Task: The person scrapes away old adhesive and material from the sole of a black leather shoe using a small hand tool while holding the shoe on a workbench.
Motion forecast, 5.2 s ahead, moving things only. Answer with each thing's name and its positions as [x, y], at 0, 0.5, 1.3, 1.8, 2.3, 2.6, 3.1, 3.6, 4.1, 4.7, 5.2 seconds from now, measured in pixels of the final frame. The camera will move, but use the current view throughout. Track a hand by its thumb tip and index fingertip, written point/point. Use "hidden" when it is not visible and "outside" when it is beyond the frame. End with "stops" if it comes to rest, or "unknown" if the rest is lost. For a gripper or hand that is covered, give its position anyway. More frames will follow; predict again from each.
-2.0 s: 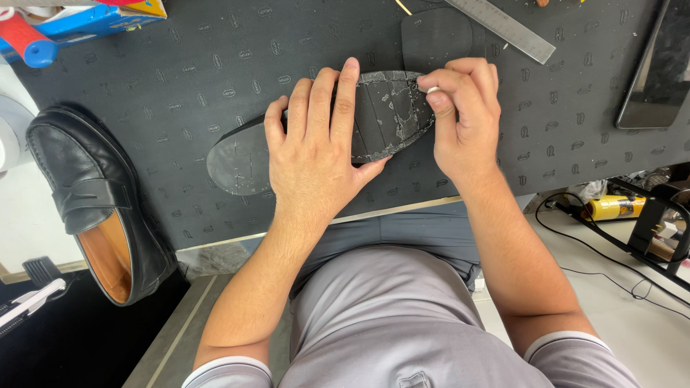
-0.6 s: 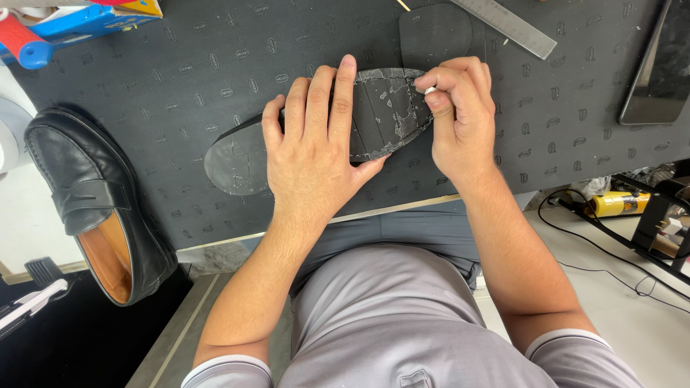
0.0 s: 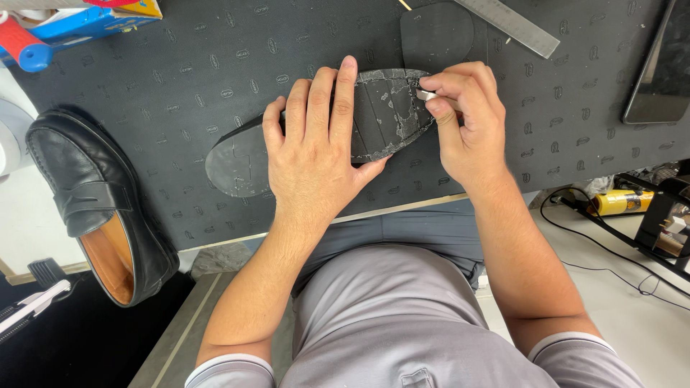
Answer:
small metal scraping blade: [428, 95] [430, 92] [427, 95] [432, 92] [426, 95] [429, 94] [431, 95] [446, 88] [457, 116] [444, 108] [415, 96]
right hand: [430, 94]/[427, 84] [427, 85]/[423, 84] [427, 91]/[423, 86] [430, 86]/[422, 85] [428, 92]/[424, 86] [425, 91]/[422, 86] [429, 88]/[424, 89] [444, 84]/[440, 87] [434, 113]/[453, 84] [428, 98]/[433, 95] [421, 98]/[434, 95]

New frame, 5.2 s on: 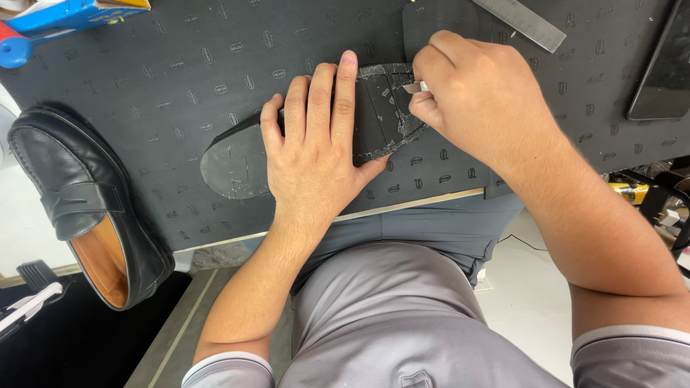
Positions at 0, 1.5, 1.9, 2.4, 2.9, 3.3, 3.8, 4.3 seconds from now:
black loafer with worn, peeling sole: [320, 129] [321, 131] [322, 130] [322, 131] [323, 139] [327, 152] [333, 158] [333, 156]
small metal scraping blade: [417, 87] [428, 98] [419, 75] [438, 91] [458, 107] [421, 83] [456, 141] [424, 149]
left hand: [385, 156]/[344, 57] [384, 153]/[344, 61] [383, 153]/[344, 57] [383, 149]/[343, 57] [384, 142]/[345, 70] [385, 142]/[344, 92] [387, 150]/[358, 111] [380, 143]/[358, 111]
right hand: [424, 89]/[438, 86] [425, 96]/[436, 85] [429, 77]/[435, 69] [483, 85]/[485, 87] [432, 87]/[441, 85] [430, 82]/[439, 82] [439, 132]/[445, 133] [409, 141]/[421, 142]

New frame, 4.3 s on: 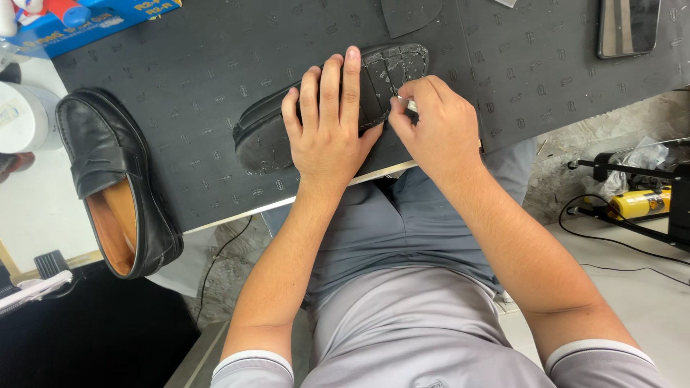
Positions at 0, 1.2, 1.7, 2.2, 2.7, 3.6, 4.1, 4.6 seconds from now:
black loafer with worn, peeling sole: [331, 109] [329, 94] [326, 93] [327, 94] [327, 92] [320, 80] stops
small metal scraping blade: [410, 105] [409, 89] [415, 94] [395, 92] [406, 93] [426, 96] [422, 86] hidden
left hand: [373, 106]/[347, 54] [373, 98]/[346, 38] [374, 98]/[341, 33] [372, 105]/[343, 36] [371, 104]/[344, 35] [375, 110]/[336, 4] [358, 106]/[338, 1] [357, 110]/[340, 9]
right hand: [397, 99]/[407, 96] [413, 91]/[420, 85] [398, 85]/[404, 74] [397, 90]/[400, 78] [432, 76]/[436, 69] [405, 99]/[403, 65] [413, 90]/[419, 84] [401, 75]/[401, 67]

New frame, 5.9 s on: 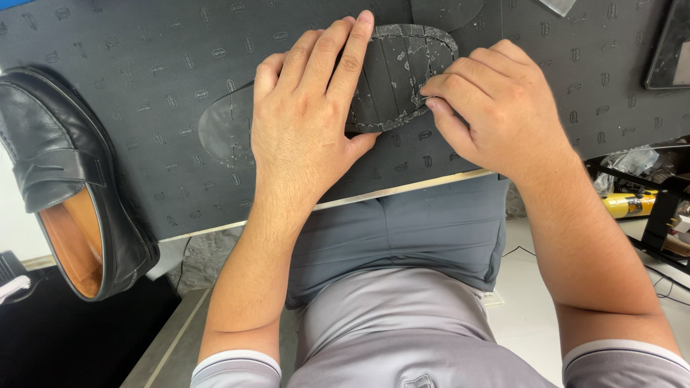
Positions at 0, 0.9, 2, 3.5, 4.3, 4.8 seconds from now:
small metal scraping blade: hidden hidden [462, 111] hidden hidden [441, 90]
right hand: [432, 98]/[432, 92] [427, 95]/[443, 100] [448, 129]/[459, 115] [428, 91]/[431, 94] [436, 97]/[429, 101] [419, 103]/[437, 110]

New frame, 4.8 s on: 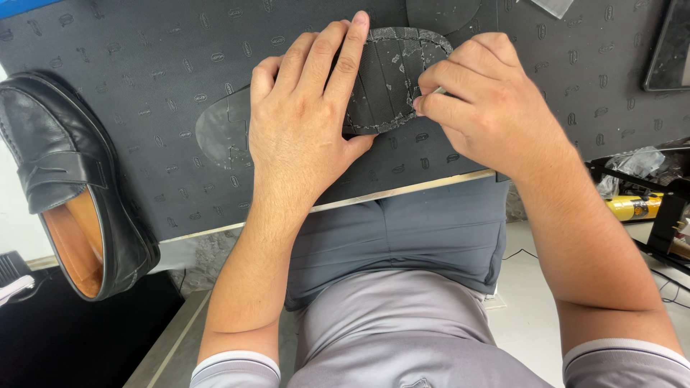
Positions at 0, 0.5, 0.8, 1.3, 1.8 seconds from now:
left hand: [366, 124]/[361, 18] [368, 123]/[359, 17] [363, 125]/[359, 18] [362, 125]/[358, 18] [363, 131]/[328, 36]
right hand: [417, 103]/[435, 110] [419, 106]/[440, 109] [425, 113]/[438, 111] [447, 111]/[454, 102] [432, 116]/[441, 106]

